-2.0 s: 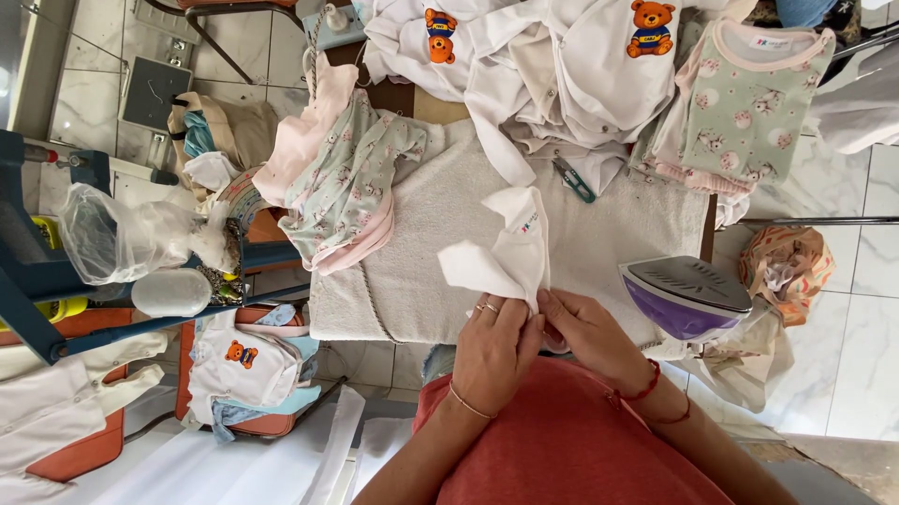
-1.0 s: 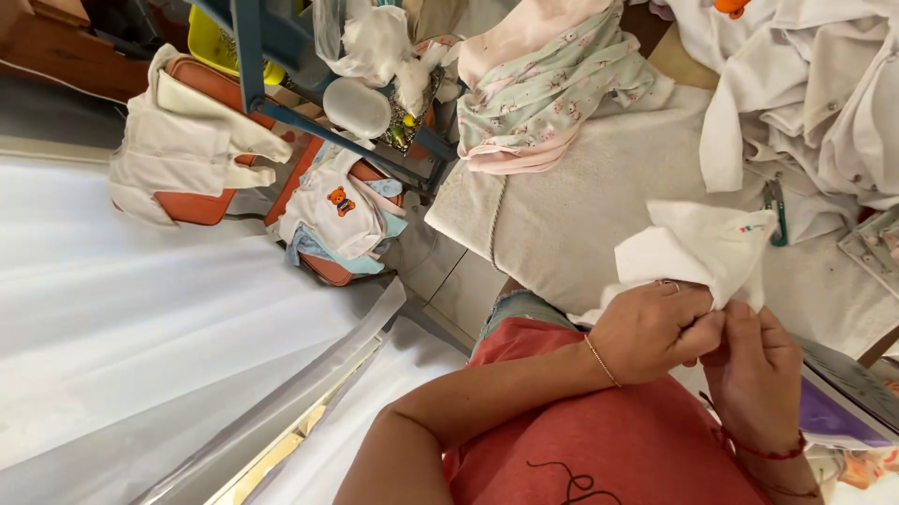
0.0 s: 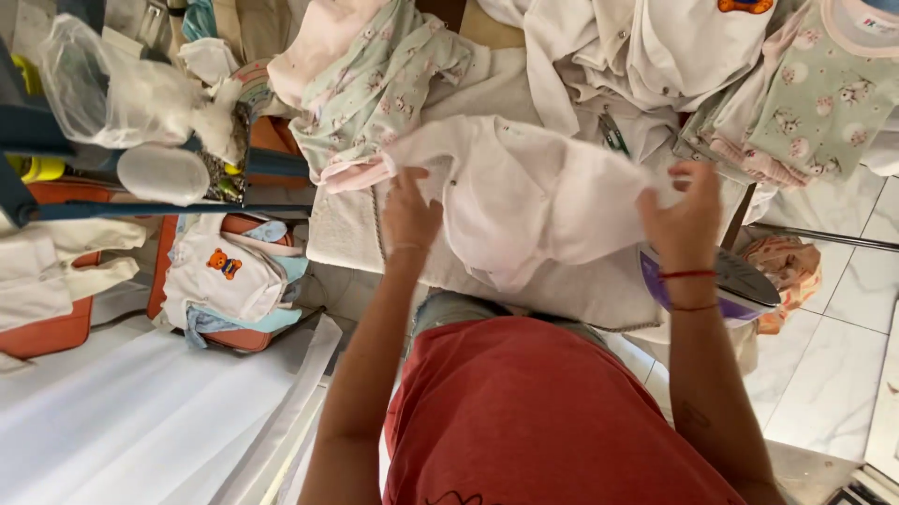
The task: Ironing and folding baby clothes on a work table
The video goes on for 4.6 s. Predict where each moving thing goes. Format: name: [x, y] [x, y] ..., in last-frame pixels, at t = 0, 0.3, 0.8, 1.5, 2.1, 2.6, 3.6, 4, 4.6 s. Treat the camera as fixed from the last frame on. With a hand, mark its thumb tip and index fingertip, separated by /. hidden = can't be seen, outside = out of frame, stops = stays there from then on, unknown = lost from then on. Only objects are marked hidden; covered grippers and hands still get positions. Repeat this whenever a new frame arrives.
white baby jacket with bear patch: [523, 194] [523, 186] [523, 178] [500, 217] [487, 241] [514, 254] [513, 171] [518, 179] [521, 207]
left hand: [439, 198]/[438, 182] [532, 235]/[528, 221] [530, 194]/[526, 195] [527, 254]/[524, 264] [441, 250]/[442, 220] [490, 233]/[491, 214] [509, 261]/[510, 240] [517, 268]/[512, 257] [509, 282]/[511, 280]
right hand: [664, 197]/[675, 178] [552, 228]/[542, 215] [544, 204]/[550, 200] [549, 254]/[549, 263] [517, 221]/[520, 194] [553, 239]/[566, 235] [585, 211]/[604, 180] [596, 227]/[585, 213] [583, 257]/[583, 261]

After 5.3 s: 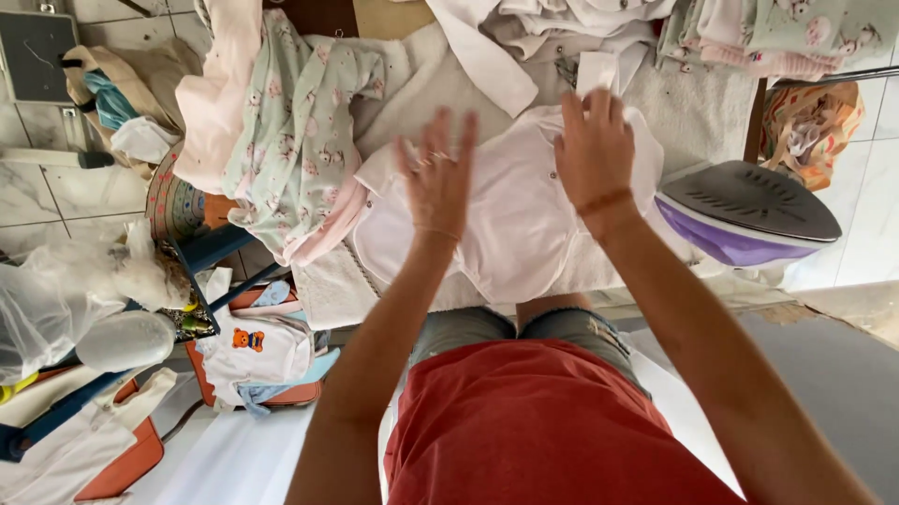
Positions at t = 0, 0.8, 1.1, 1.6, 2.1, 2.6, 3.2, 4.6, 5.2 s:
white baby jacket with bear patch: [513, 203] [509, 208] [501, 210] [476, 204] [472, 205] [469, 199] [474, 192] [523, 176] [516, 183]
purple and white iron: [744, 215] [735, 211] [576, 286] [518, 240] [515, 238] [476, 273] [510, 247] [485, 217] [467, 206]
left hand: [455, 154]/[472, 122] [497, 277]/[504, 266] [439, 284]/[442, 269] [417, 282]/[417, 277] [417, 282]/[415, 278] [402, 287]/[407, 290] [407, 299]/[404, 312] [425, 165]/[409, 157] [415, 159]/[406, 155]
right hand: [565, 138]/[569, 109] [714, 255]/[748, 247] [577, 293]/[591, 294] [509, 243]/[528, 259] [514, 237]/[529, 254] [460, 277]/[497, 268] [498, 279]/[527, 260] [464, 227]/[492, 233] [435, 223]/[471, 228]

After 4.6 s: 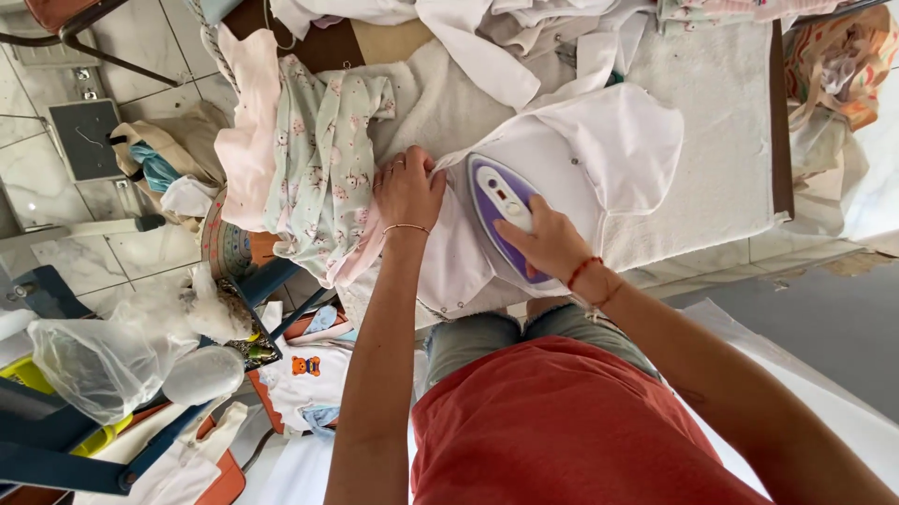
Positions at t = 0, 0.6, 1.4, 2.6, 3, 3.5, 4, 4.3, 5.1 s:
white baby jacket with bear patch: [541, 168] [535, 177] [538, 166] [534, 188] [533, 207] [566, 204] [544, 193] stops
purple and white iron: [508, 213] [490, 206] [531, 224] [608, 248] [764, 211] [762, 195] [755, 198] [752, 192] [748, 189]
left hand: [444, 175]/[428, 169] [434, 171]/[425, 168] [433, 171]/[424, 169] [441, 191]/[436, 183] [424, 273]/[394, 268] [538, 249]/[530, 246] [616, 226]/[592, 204] [563, 277]/[549, 262] [521, 271]/[515, 270]
right hand: [490, 226]/[518, 227] [462, 226]/[498, 226] [512, 237]/[546, 233] [597, 262]/[620, 244] [767, 202]/[777, 212] [767, 189]/[777, 196] [766, 188]/[775, 200] [764, 182]/[782, 192] [595, 217]/[592, 203]

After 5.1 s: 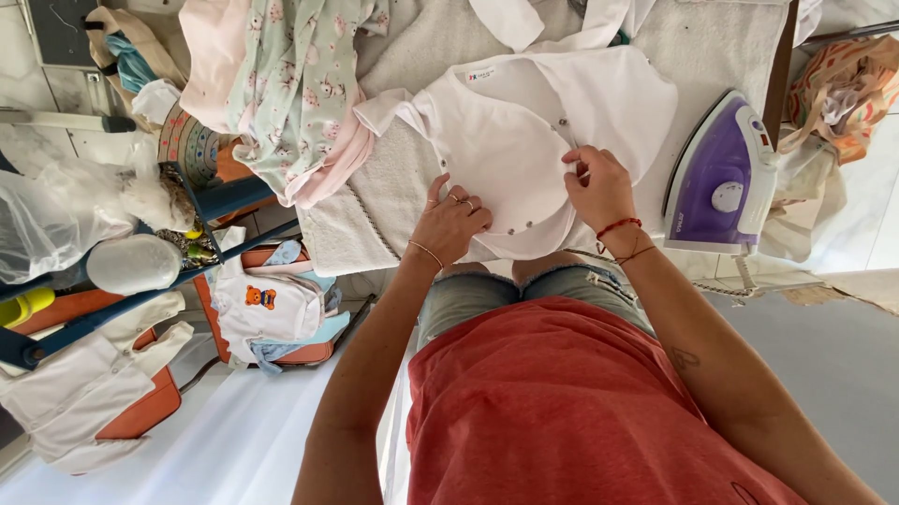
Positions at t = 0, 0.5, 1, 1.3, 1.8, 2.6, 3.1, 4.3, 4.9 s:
white baby jacket with bear patch: [520, 143] [510, 135] [517, 136] [522, 138] [523, 137] [510, 127] [521, 124] [522, 135] [522, 132]
purple and white iron: [722, 175] [722, 175] [724, 164] [709, 184] [511, 152] [456, 139] [460, 138] [496, 198] [495, 153]
left hand: [485, 224]/[480, 222] [538, 220]/[540, 199] [537, 259]/[552, 225] [475, 159]/[484, 145] [423, 90]/[408, 96] [401, 99]/[388, 96] [403, 93]/[391, 89] stops
right hand: [569, 180]/[568, 165] [540, 150]/[542, 110] [729, 176]/[781, 152] [711, 181]/[739, 151] [506, 168]/[510, 128] [449, 148]/[457, 105] [448, 151]/[453, 104] [492, 217]/[478, 179] [494, 175]/[481, 129]

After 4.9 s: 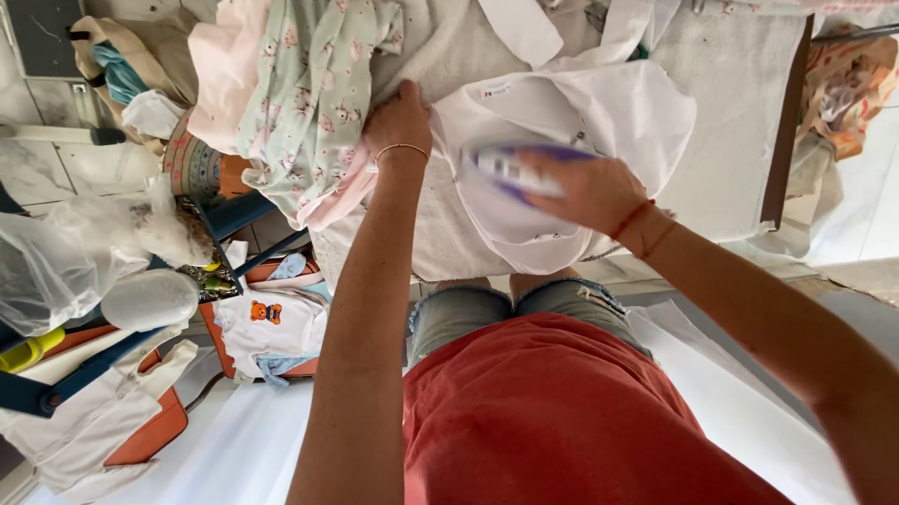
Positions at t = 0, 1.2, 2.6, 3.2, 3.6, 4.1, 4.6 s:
purple and white iron: [527, 173] [649, 212] [770, 176] stops
left hand: [423, 109]/[410, 105] [441, 111]/[429, 111] [578, 142]/[570, 123] [580, 142]/[575, 114] [571, 118]/[568, 101] [583, 140]/[577, 119] [584, 129]/[581, 121]
right hand: [529, 197]/[516, 151] [651, 210]/[665, 166] [669, 111]/[675, 86] [672, 111]/[674, 87] [660, 108]/[664, 85] [611, 135]/[609, 127] [607, 131]/[605, 123]

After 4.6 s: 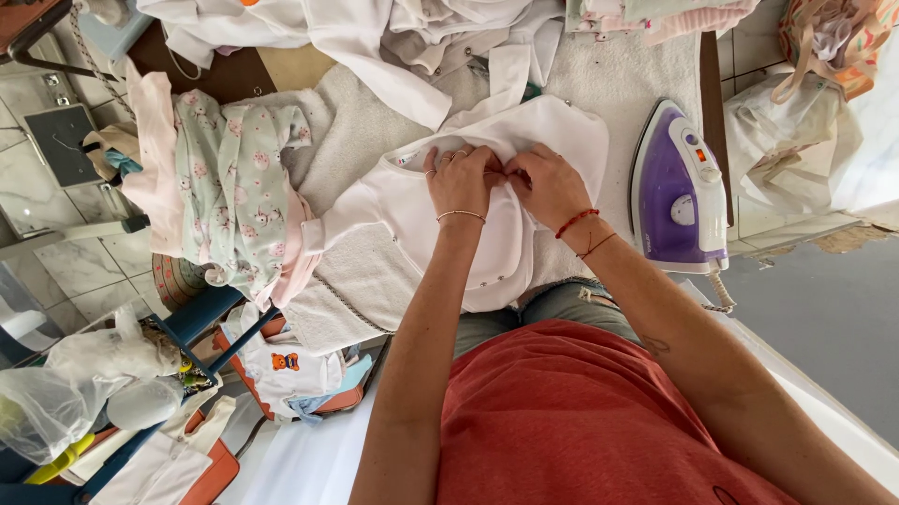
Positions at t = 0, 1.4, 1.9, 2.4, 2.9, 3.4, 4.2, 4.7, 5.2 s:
white baby jacket with bear patch: [480, 189] [459, 134] [451, 186] [454, 179] [483, 339] [464, 240] [450, 241] stops
left hand: [497, 174]/[491, 169] [332, 207]/[340, 224] [414, 280]/[414, 278] [464, 263]/[463, 257] [385, 335]/[368, 333] [442, 179]/[424, 177] [543, 209]/[529, 209] [385, 357]/[374, 354] [522, 289]/[523, 287]
right hand: [512, 177]/[509, 170] [678, 221]/[664, 203] [626, 245]/[625, 245] [532, 285]/[529, 264] [576, 318]/[572, 304] [548, 195]/[552, 184] [562, 191]/[560, 183] [581, 195]/[575, 183] [587, 234]/[596, 214]

